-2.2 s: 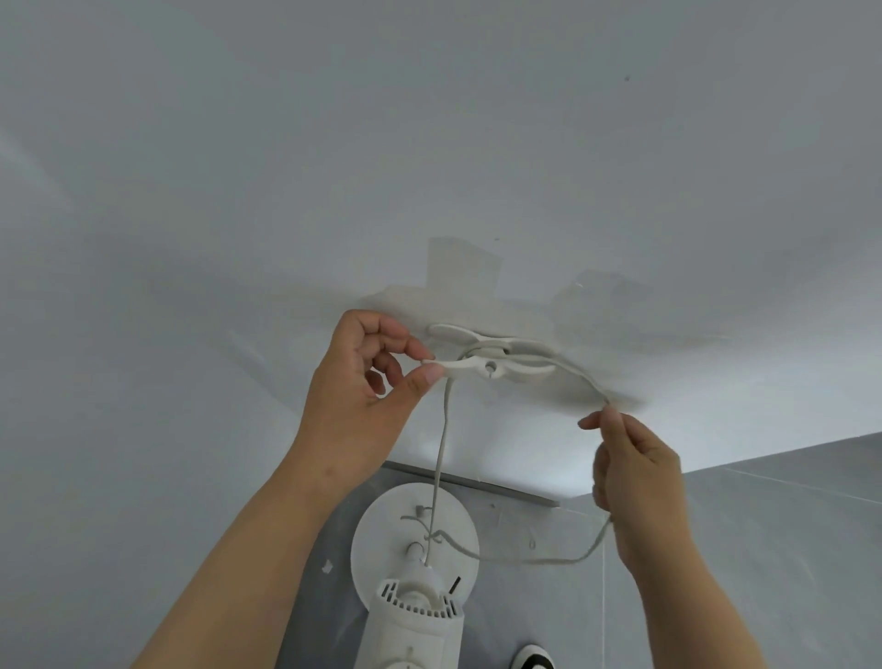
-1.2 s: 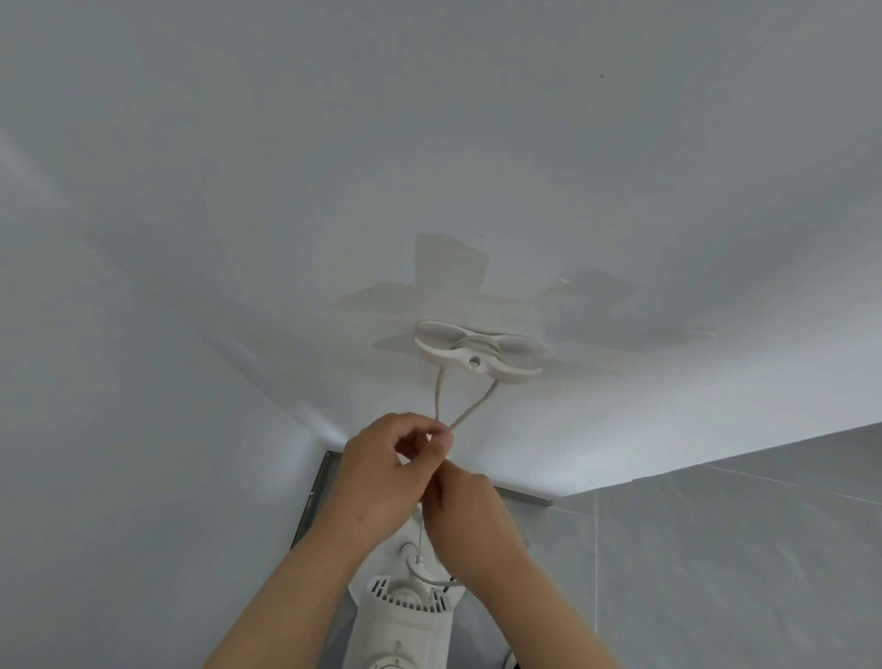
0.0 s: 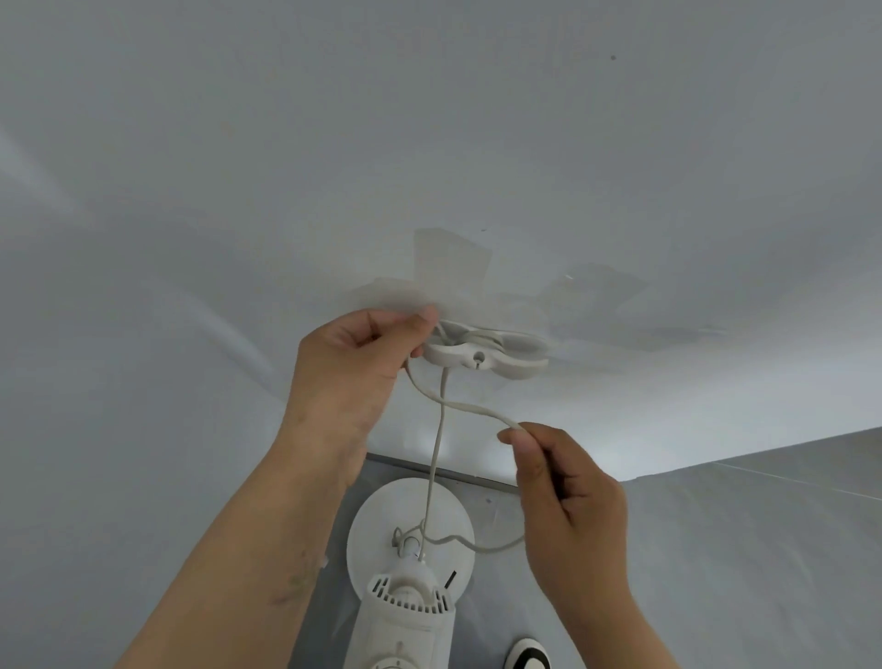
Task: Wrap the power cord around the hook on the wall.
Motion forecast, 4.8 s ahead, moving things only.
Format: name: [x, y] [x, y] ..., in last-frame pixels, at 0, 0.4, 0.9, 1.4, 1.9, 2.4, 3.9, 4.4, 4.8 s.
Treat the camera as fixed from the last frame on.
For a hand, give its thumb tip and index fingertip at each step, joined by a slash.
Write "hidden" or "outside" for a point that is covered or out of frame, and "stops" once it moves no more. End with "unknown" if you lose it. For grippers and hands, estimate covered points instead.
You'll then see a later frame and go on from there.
white power cord with plug: [448, 403] [561, 370] [559, 358] [568, 361] [514, 407] [460, 393] [511, 326] [520, 340] [483, 341]
left hand: [432, 308]/[429, 336] [451, 324]/[457, 329] [485, 368]/[477, 359] [513, 376]/[510, 366] [513, 384]/[488, 373] [445, 405]/[443, 408] [443, 359]/[439, 344] [481, 367]/[455, 367] [518, 359]/[477, 383]
right hand: [525, 439]/[497, 443] [662, 392]/[630, 396] [660, 373]/[628, 378] [650, 380]/[617, 389] [524, 419]/[501, 431] [433, 443]/[413, 439] [668, 376]/[638, 380] [597, 401]/[577, 406] [494, 455]/[498, 473]

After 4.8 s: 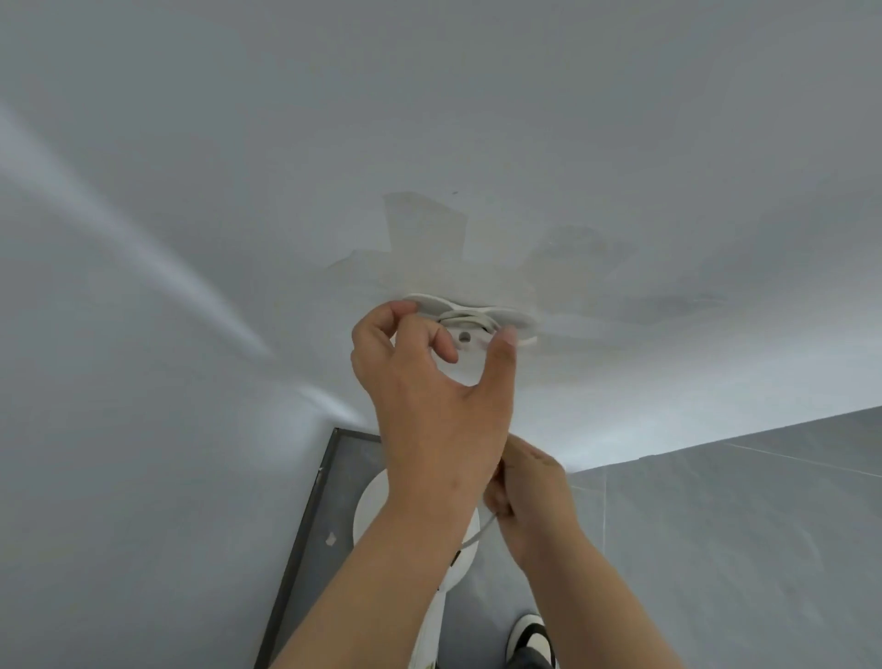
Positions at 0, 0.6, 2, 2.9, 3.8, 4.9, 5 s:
white power cord with plug: [475, 319] [465, 382] [466, 310] [491, 314] [470, 313] [474, 317] [478, 317]
left hand: [506, 336]/[461, 361] [452, 403]/[462, 400] [384, 338]/[375, 299] [505, 380]/[501, 359] [458, 384]/[462, 366] [387, 377]/[408, 402] [382, 360]/[407, 378]
right hand: [488, 436]/[489, 454] [437, 455]/[429, 494] [551, 370]/[532, 395] [542, 373]/[518, 407] [446, 441]/[443, 482] [358, 467]/[341, 492] [373, 495]/[359, 504]

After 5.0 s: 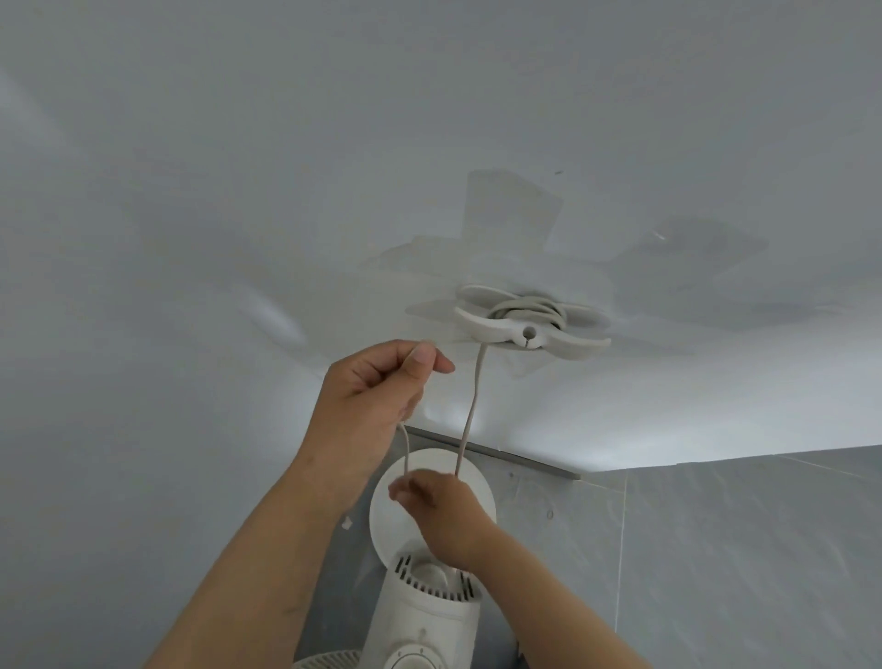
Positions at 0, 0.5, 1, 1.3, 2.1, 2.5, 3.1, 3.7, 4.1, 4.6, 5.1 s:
white power cord with plug: [526, 306] [523, 303] [523, 305] [586, 310] [517, 303] [521, 305] [520, 309] [519, 305] [522, 305] [531, 306] [535, 310]
left hand: [433, 349]/[458, 370] [419, 283]/[440, 308] [477, 271]/[483, 305] [558, 309]/[553, 315] [487, 363]/[493, 362] [468, 387]/[473, 369] [485, 402]/[476, 391] [424, 322]/[428, 324] [427, 279]/[411, 276] [485, 314]/[489, 290] [558, 402]/[577, 333]
right hand: [402, 486]/[388, 494] [434, 472]/[406, 478] [608, 444]/[584, 425] [811, 426]/[774, 415] [492, 406]/[483, 431] [458, 407]/[455, 438] [461, 436]/[451, 466] [433, 462]/[412, 492] [465, 466]/[433, 484] [756, 430]/[703, 437] [655, 395]/[624, 435]

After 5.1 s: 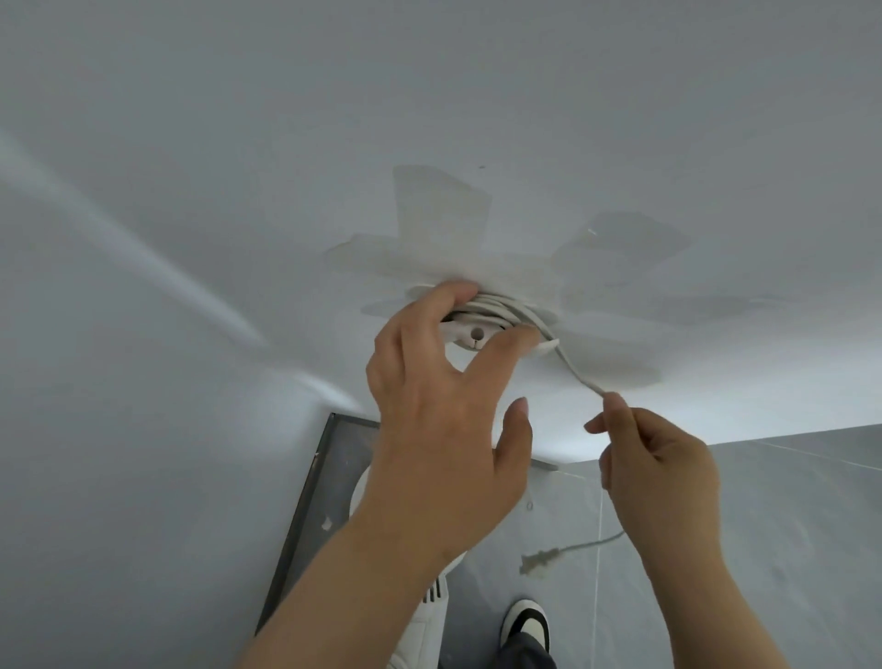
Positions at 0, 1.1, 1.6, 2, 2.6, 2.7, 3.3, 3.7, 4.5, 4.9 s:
white power cord with plug: [493, 309] [477, 307] [476, 304] [474, 305] [478, 302] [479, 302] [480, 309] [487, 316] [481, 307] [479, 302]
left hand: [515, 403]/[532, 333] [476, 390]/[488, 392] [425, 364]/[429, 373] [407, 350]/[409, 349] [355, 359]/[380, 382] [351, 342]/[379, 358] [365, 286]/[402, 300] [405, 333]/[421, 295] [444, 336]/[424, 306] [479, 360]/[491, 364]
right hand: [615, 391]/[586, 432] [466, 425]/[454, 496] [484, 510]/[481, 553] [484, 529]/[480, 550] [436, 517]/[426, 539] [433, 508]/[420, 525] [460, 490]/[439, 499] [652, 419]/[612, 421] [633, 398]/[602, 411] [541, 394]/[518, 432]

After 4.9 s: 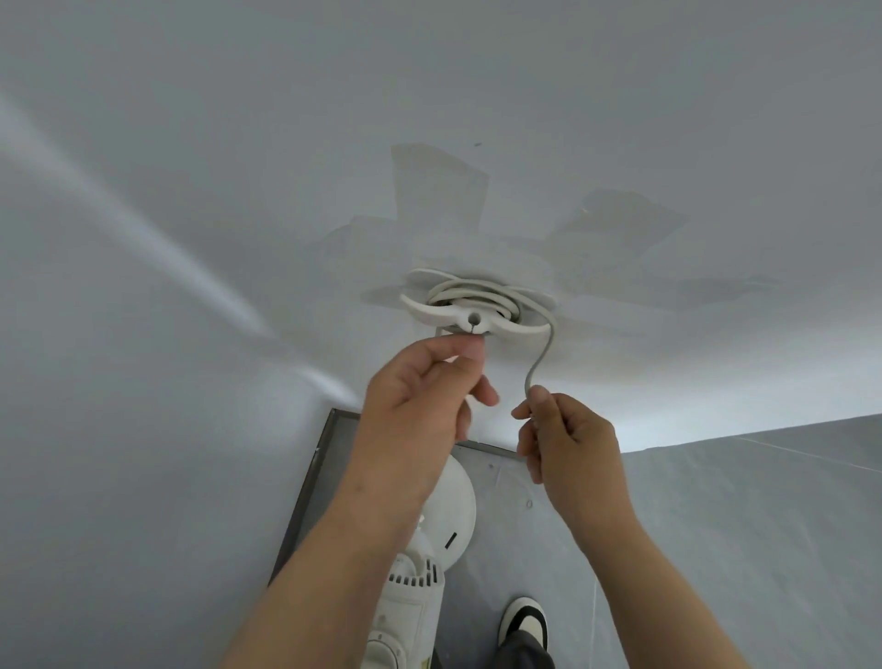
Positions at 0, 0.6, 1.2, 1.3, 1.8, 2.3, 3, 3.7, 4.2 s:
white power cord with plug: [477, 294] [477, 294] [472, 296] [472, 297] [477, 295] [475, 299] [457, 298] [452, 292] [456, 275]
left hand: [475, 347]/[487, 352] [502, 331]/[531, 345] [486, 380]/[492, 365] [457, 385]/[468, 367] [404, 368]/[414, 383] [388, 299]/[387, 309] [388, 281]/[382, 271] [417, 408]/[393, 321] [351, 366]/[318, 288]
right hand: [538, 385]/[515, 423] [626, 417]/[622, 438] [484, 402]/[476, 434] [459, 395]/[457, 426] [399, 390]/[363, 399] [372, 392]/[371, 371] [425, 424]/[392, 423] [431, 438]/[404, 439] [439, 438]/[414, 436]

